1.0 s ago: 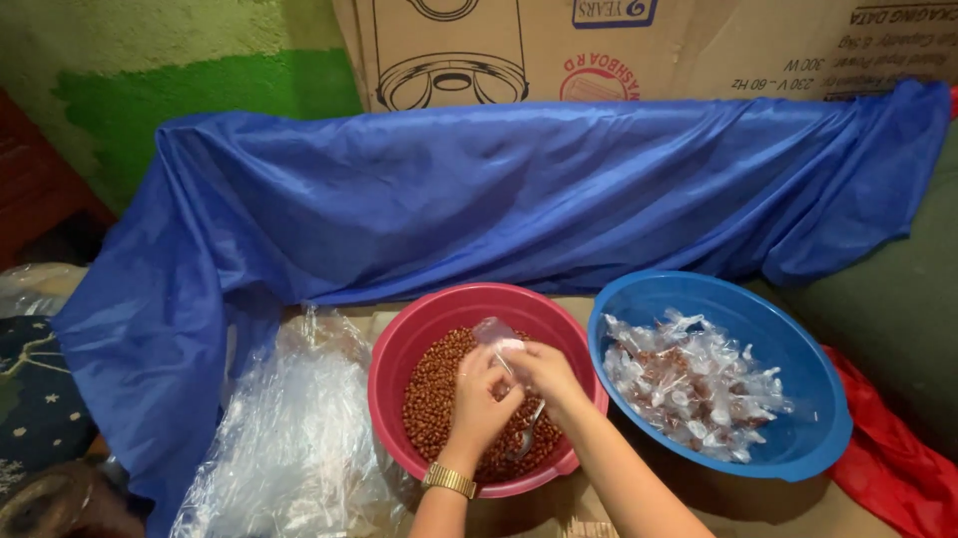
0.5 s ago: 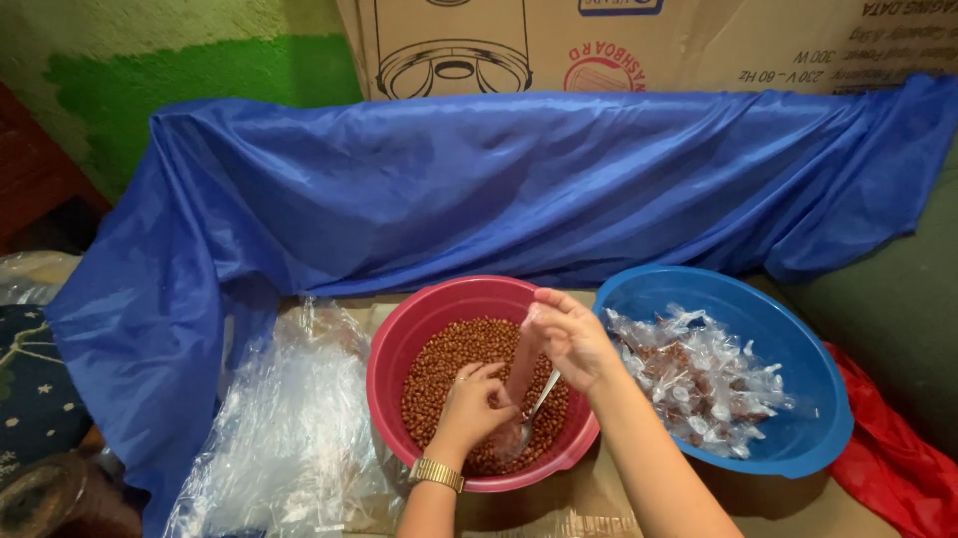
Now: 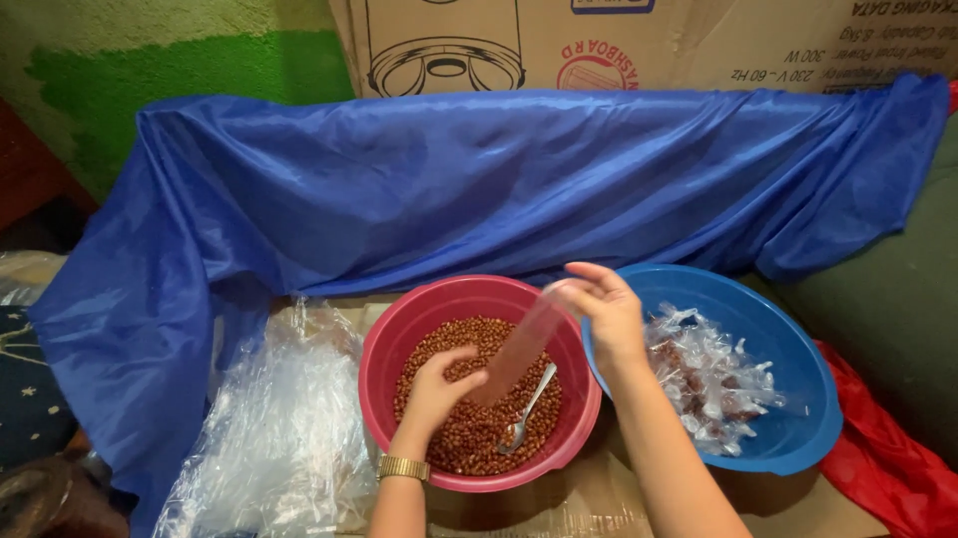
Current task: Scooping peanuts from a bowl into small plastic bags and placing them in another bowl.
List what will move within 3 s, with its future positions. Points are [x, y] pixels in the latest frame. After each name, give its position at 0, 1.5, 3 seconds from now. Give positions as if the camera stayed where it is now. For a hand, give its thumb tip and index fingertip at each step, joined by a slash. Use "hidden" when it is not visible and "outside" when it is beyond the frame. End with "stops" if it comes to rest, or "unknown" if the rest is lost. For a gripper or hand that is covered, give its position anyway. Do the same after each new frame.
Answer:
small clear plastic bag: [521, 347] [507, 322] [483, 396]
left hand: [492, 377]/[478, 351] [429, 327]/[435, 334] [476, 334]/[479, 328]
right hand: [559, 290]/[570, 264] [587, 306]/[598, 293] [482, 337]/[484, 348]

